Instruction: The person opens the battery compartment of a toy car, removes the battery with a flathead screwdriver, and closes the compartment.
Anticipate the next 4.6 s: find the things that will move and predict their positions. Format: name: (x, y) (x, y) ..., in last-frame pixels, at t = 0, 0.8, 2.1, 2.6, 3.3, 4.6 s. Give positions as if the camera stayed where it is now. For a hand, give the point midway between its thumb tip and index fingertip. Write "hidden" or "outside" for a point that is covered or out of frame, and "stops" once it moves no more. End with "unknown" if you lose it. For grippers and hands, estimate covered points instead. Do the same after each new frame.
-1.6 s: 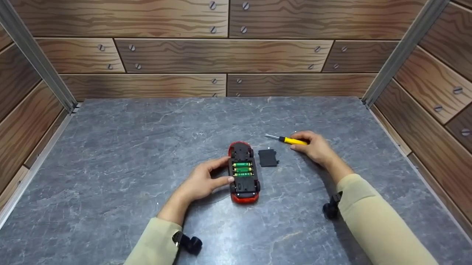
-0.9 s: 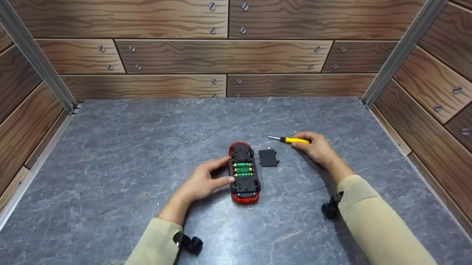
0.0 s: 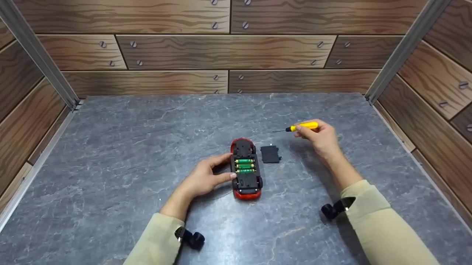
yellow-handled screwdriver: (296, 127) (282, 133) (272, 144) (272, 144) (270, 143) (267, 145)
right hand: (302, 130) (291, 133) (277, 145) (277, 144) (277, 142) (272, 145)

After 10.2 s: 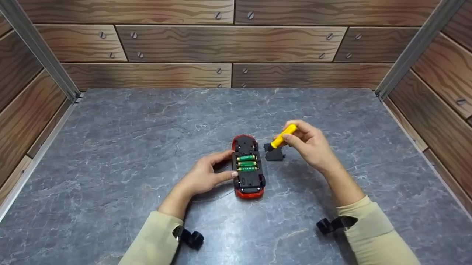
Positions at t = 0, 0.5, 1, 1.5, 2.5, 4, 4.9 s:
right hand: (289, 138) (285, 141) (282, 143) (280, 144) (286, 146) (289, 144) (291, 143)

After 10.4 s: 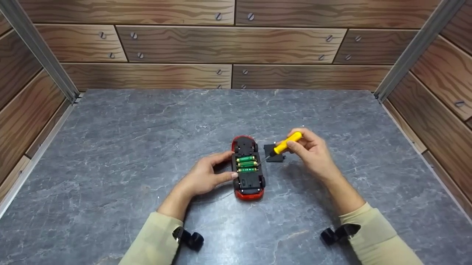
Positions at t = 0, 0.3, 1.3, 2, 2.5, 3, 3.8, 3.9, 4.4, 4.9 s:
yellow-handled screwdriver: (283, 146) (284, 146) (287, 149) (288, 148) (291, 146) (278, 151) (274, 151) (273, 151) (269, 151) (268, 153)
right hand: (293, 144) (293, 145) (298, 149) (299, 148) (301, 146) (284, 151) (280, 151) (279, 152) (275, 151) (273, 153)

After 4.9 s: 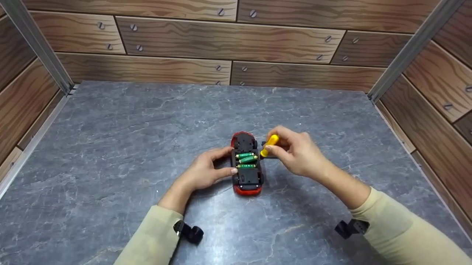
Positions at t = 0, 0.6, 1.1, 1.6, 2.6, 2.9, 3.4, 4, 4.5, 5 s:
yellow-handled screwdriver: (268, 149) (274, 150) (277, 149) (280, 150) (278, 153) (281, 151) (290, 146) (306, 126) (303, 125) (298, 130)
right hand: (273, 149) (281, 149) (285, 148) (289, 149) (288, 152) (291, 151) (301, 145) (317, 127) (313, 127) (310, 133)

